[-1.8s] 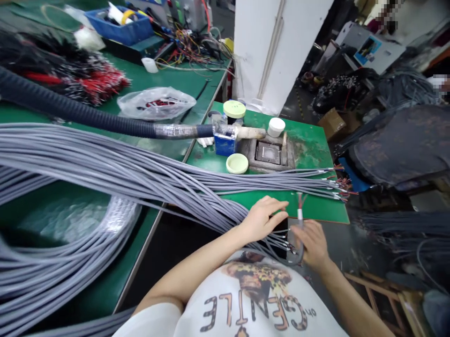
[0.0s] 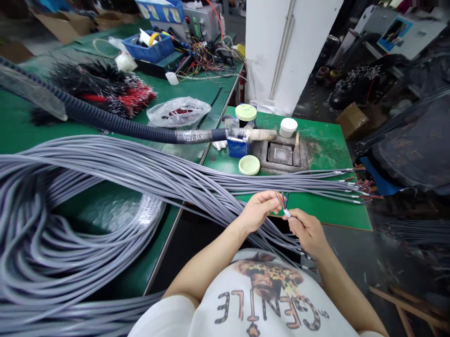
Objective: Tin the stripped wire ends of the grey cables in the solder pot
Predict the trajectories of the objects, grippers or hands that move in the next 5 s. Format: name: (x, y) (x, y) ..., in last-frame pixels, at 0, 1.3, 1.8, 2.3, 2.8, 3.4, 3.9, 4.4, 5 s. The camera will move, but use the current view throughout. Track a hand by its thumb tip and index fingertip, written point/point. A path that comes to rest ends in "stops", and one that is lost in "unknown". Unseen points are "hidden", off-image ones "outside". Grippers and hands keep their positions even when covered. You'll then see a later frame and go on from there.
right hand: (291, 219)/(283, 221) (293, 211)/(289, 217) (292, 209)/(288, 216) (293, 210)/(288, 218) (290, 210)/(286, 218) (290, 213)/(285, 220) (290, 214)/(285, 222) (288, 213)/(284, 220) (290, 211)/(285, 217)

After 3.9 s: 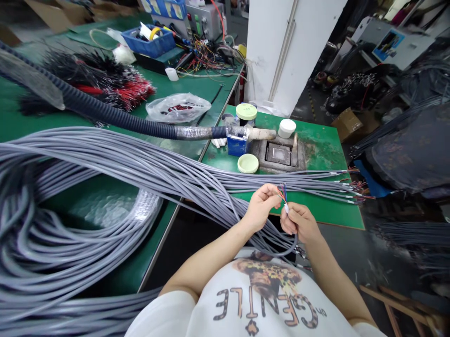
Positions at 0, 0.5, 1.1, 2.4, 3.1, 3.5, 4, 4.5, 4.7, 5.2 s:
grey cable with stripped wire ends: (290, 217) (289, 216) (289, 215) (291, 204) (268, 182) (284, 201) (284, 197) (293, 193) (296, 194) (297, 195)
left hand: (283, 198)/(279, 197) (280, 198)/(278, 198) (280, 199)/(276, 198) (277, 197)/(276, 196) (250, 179)/(250, 179) (231, 174)/(233, 176) (246, 186)/(248, 185) stops
right hand: (289, 211)/(284, 219) (286, 210)/(282, 217) (288, 208)/(283, 214) (282, 196)/(280, 199) (253, 176)/(254, 182) (256, 160)/(261, 167) (252, 158)/(255, 161) (279, 149)/(281, 151) (283, 150)/(285, 152) (283, 151)/(285, 153)

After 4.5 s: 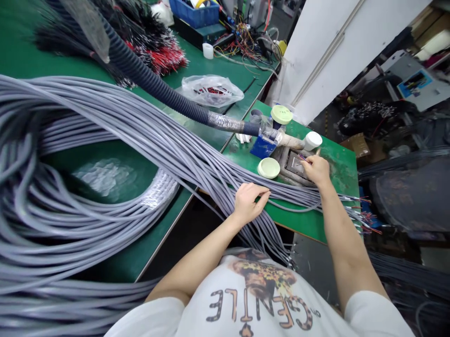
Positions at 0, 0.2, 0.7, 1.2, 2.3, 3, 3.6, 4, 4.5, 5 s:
grey cable with stripped wire ends: (306, 210) (307, 211) (306, 211) (311, 215) (304, 209) (329, 209) (314, 199) (319, 210) (302, 200) (304, 206)
left hand: (268, 195)/(271, 194) (268, 195)/(270, 194) (268, 194)/(269, 194) (268, 194)/(269, 194) (301, 191)/(306, 199) (315, 207)/(316, 199) (305, 202)/(306, 197) (296, 199)/(299, 194) (296, 205)/(299, 200) (301, 208)/(304, 203)
right hand: (302, 162)/(303, 164) (304, 164)/(305, 166) (304, 164)/(304, 167) (309, 166)/(310, 171) (308, 214)/(304, 213) (318, 195)/(316, 193) (305, 192)/(308, 190) (310, 200)/(308, 199) (294, 194)/(303, 193) (302, 189)/(304, 199)

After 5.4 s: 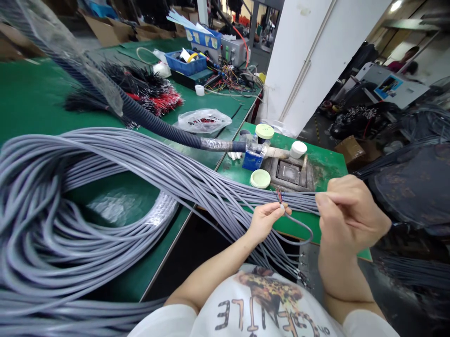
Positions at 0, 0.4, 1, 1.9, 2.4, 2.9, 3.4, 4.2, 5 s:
grey cable with stripped wire ends: (302, 225) (288, 207) (299, 221) (274, 219) (310, 219) (317, 201) (315, 202) (310, 171) (299, 169)
left hand: (284, 208)/(288, 205) (285, 209)/(287, 206) (282, 211)/(284, 207) (266, 207)/(271, 207) (267, 202)/(275, 198) (263, 186)/(265, 187) (265, 185)/(264, 188) (247, 193)/(247, 192) (247, 192)/(248, 192)
right hand: (308, 193)/(310, 201) (279, 194)/(284, 195) unknown

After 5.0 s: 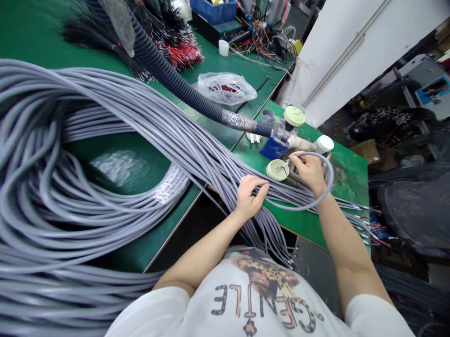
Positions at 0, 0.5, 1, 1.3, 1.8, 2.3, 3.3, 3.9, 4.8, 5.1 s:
grey cable with stripped wire ends: (330, 172) (335, 173) (348, 174) (355, 175) (356, 175) (317, 241) (315, 256) (312, 200) hidden hidden
grey cable with stripped wire ends: hidden hidden hidden hidden hidden hidden hidden (304, 270) (346, 247) (311, 246)
left hand: (267, 186)/(268, 186) (267, 186)/(268, 185) (267, 187)/(267, 186) (267, 187)/(267, 186) (268, 186)/(268, 185) (305, 215)/(308, 221) (319, 237)/(319, 238) (310, 210)/(307, 208) (310, 245)/(308, 237) (317, 238)/(306, 235)

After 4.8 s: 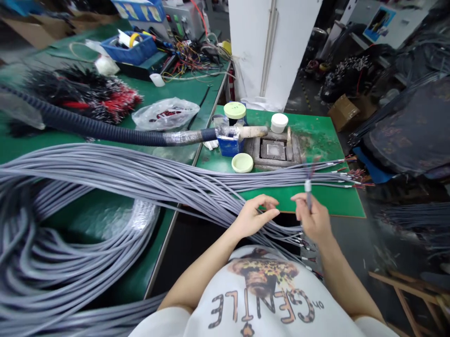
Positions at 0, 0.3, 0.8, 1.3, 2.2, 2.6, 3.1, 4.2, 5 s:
grey cable with stripped wire ends: (309, 201) (277, 213) (284, 207) (279, 204) (285, 204) (277, 179) (283, 200) (298, 189) (283, 192)
left hand: (278, 213)/(277, 208) (272, 204)/(268, 206) (270, 189)/(269, 193) (272, 190)/(267, 190) (273, 196)/(269, 199) (250, 185)/(249, 183) (251, 193)/(254, 191) stops
right hand: (301, 202)/(295, 201) (274, 217)/(274, 221) (283, 209)/(278, 211) (279, 208)/(277, 211) (276, 196)/(270, 191) (263, 172)/(266, 179) (246, 158)/(251, 164) (279, 146)/(283, 152) (253, 151)/(260, 158)

